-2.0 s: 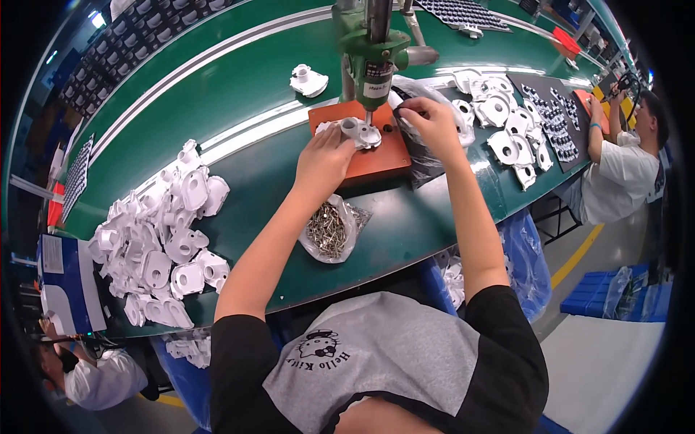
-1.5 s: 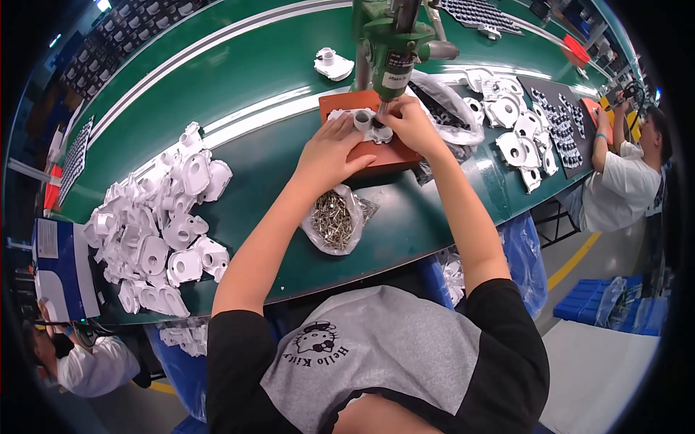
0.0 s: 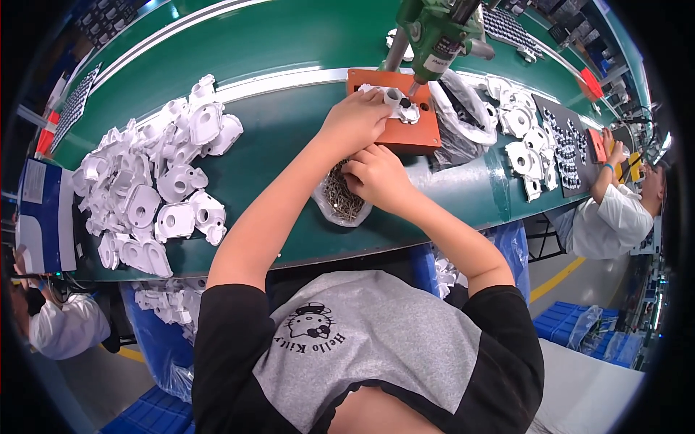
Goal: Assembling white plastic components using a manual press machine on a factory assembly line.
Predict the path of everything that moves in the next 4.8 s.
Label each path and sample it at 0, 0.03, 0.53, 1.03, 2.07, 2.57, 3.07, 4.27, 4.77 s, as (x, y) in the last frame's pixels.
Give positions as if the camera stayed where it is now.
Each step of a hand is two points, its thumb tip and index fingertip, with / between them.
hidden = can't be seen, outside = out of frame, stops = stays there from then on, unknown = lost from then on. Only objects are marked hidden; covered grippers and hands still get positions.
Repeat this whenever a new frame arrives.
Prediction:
white plastic housing: (395, 104) (395, 102) (395, 98) (395, 98) (389, 91) (406, 95) (416, 102) (332, 35) (332, 35)
white plastic housing: (205, 123) (205, 123) (205, 123) (205, 123) (205, 123) (205, 123) (205, 123) hidden (208, 106)
white plastic cover plate: hidden hidden hidden hidden hidden hidden hidden (526, 156) (468, 154)
metal press lever with red knob: hidden hidden hidden hidden hidden (509, 105) hidden (482, 23) (482, 23)
left hand: (382, 118)/(382, 112) (383, 119)/(383, 113) (394, 146)/(391, 110) (394, 145)/(391, 112) (389, 147)/(389, 114) (387, 149)/(386, 109) (396, 131)/(384, 93) (232, 99)/(210, 80) (215, 101)/(192, 87)
right hand: (351, 178)/(348, 171) (351, 178)/(349, 171) (417, 101)/(416, 103) (414, 98)/(412, 98) outside (520, 231)/(515, 233) outside (526, 160)/(526, 154) (480, 159)/(479, 134)

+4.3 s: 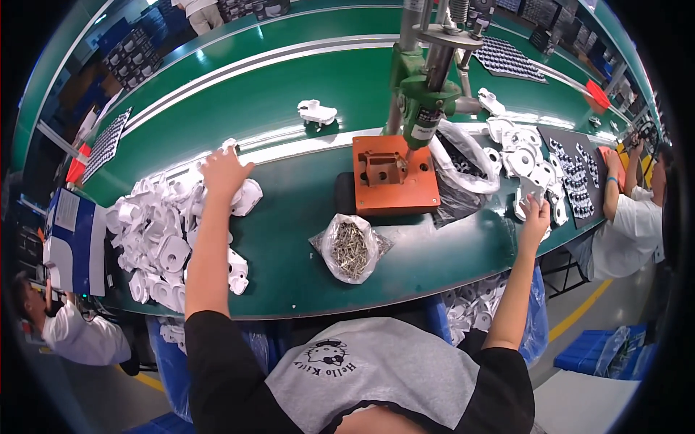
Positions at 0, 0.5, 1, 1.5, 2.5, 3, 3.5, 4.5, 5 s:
white plastic housing: hidden (228, 175) (332, 230) (349, 244) (375, 218) (398, 162) (397, 165) (399, 162) (397, 168)
white plastic cover plate: (531, 195) (465, 206) (356, 230) (384, 223) (374, 217) hidden hidden hidden hidden
left hand: (252, 163)/(231, 145) (235, 167)/(215, 152) (324, 195)/(354, 199) (341, 208)/(363, 216) (358, 211)/(364, 207) (386, 175)/(389, 167) (387, 178)/(389, 170) (384, 178)/(385, 163) (391, 191)/(387, 174)
right hand: (531, 199)/(531, 193) (475, 211)/(476, 185) (357, 262)/(352, 199) (384, 252)/(384, 187) (389, 227)/(397, 187) (472, 168)/(477, 167) (479, 166)/(480, 159) (428, 150)/(425, 148) (418, 157)/(416, 153)

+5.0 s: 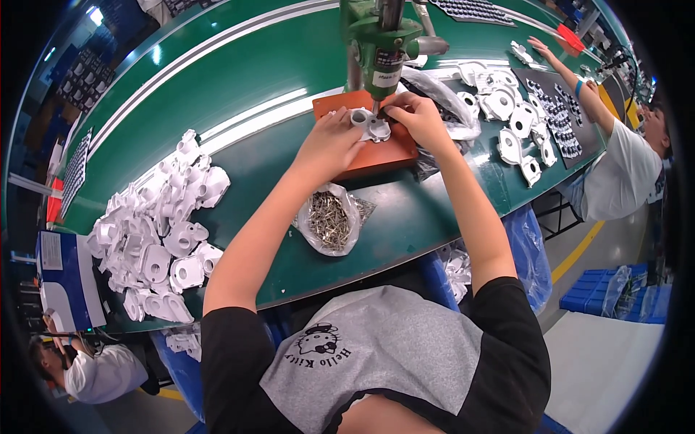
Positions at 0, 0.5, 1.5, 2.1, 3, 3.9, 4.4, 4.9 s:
white plastic housing: (367, 124) (340, 132) (317, 153) (316, 150) hidden (332, 116) (329, 121) (350, 114)
metal press lever with red knob: (425, 18) (425, 18) (425, 18) (425, 18) (425, 18) (425, 18) outside (491, 63)
small black plastic part: (383, 110) (376, 119) stops
left hand: (365, 149)/(358, 133) (371, 169)/(361, 129) (364, 146)/(360, 124) (366, 149)/(356, 127) unknown
right hand: (389, 110)/(386, 106) (378, 113)/(382, 114) (338, 219)/(332, 211) (333, 215)/(333, 210) (378, 114)/(384, 109) (386, 143)/(381, 121) outside (584, 164)/(563, 156)

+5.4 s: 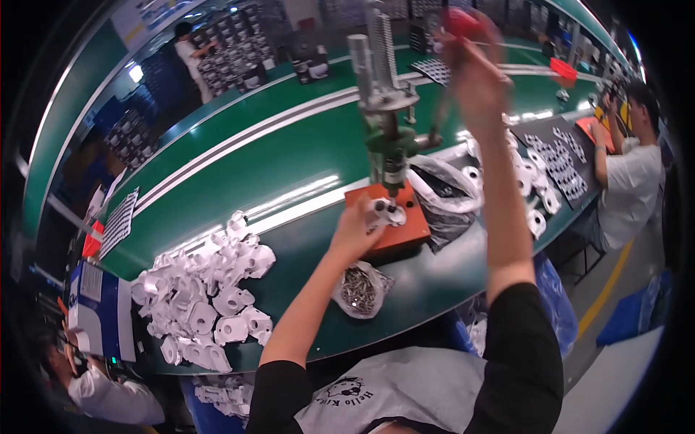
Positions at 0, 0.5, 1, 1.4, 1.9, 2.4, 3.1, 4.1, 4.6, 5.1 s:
white plastic housing: (383, 212) (341, 191) (287, 197) (287, 197) (287, 197) (287, 197) (287, 197) (287, 197) hidden hidden
white plastic housing: hidden hidden hidden hidden (238, 251) (291, 254) (323, 246) (375, 207) (375, 205) (383, 207)
white plastic cover plate: hidden hidden (513, 184) (498, 204) (422, 248) (348, 249) (340, 254) hidden hidden hidden
metal press lever with red knob: (444, 98) (398, 87) stops
left hand: (383, 229)/(369, 203) (336, 187)/(325, 184) (272, 231)/(262, 225) (262, 239)/(256, 235) (261, 248)/(246, 242) (247, 233)/(281, 226) (316, 254)/(307, 237) (371, 221)/(374, 211) (370, 222)/(373, 211) (379, 221)/(381, 214)
right hand: (471, 57)/(463, 25) (484, 187)/(498, 168) (505, 204)/(512, 193) (503, 205)/(505, 194) (428, 233)/(418, 226) (355, 234)/(342, 224) (346, 234)/(333, 229) (444, 188)/(445, 186) (449, 190)/(450, 189) (432, 181)/(432, 179)

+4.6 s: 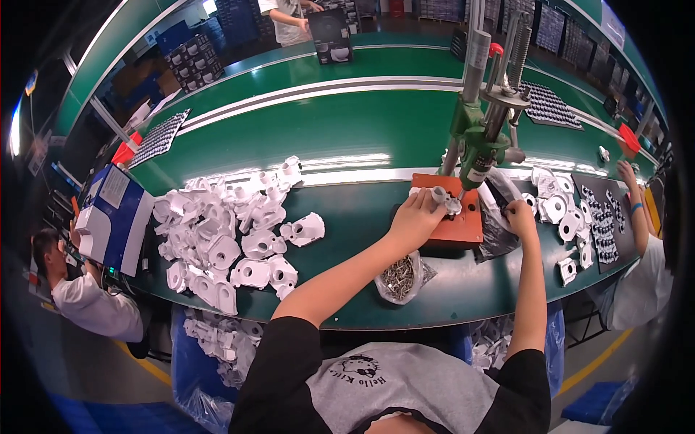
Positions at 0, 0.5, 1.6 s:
small black plastic part: hidden (498, 196) (453, 205)
left hand: (432, 214)/(440, 204) (442, 216)/(446, 211) (444, 241)/(441, 214)
right hand: (507, 213)/(508, 212) (499, 197)/(500, 196) (455, 202)/(459, 198)

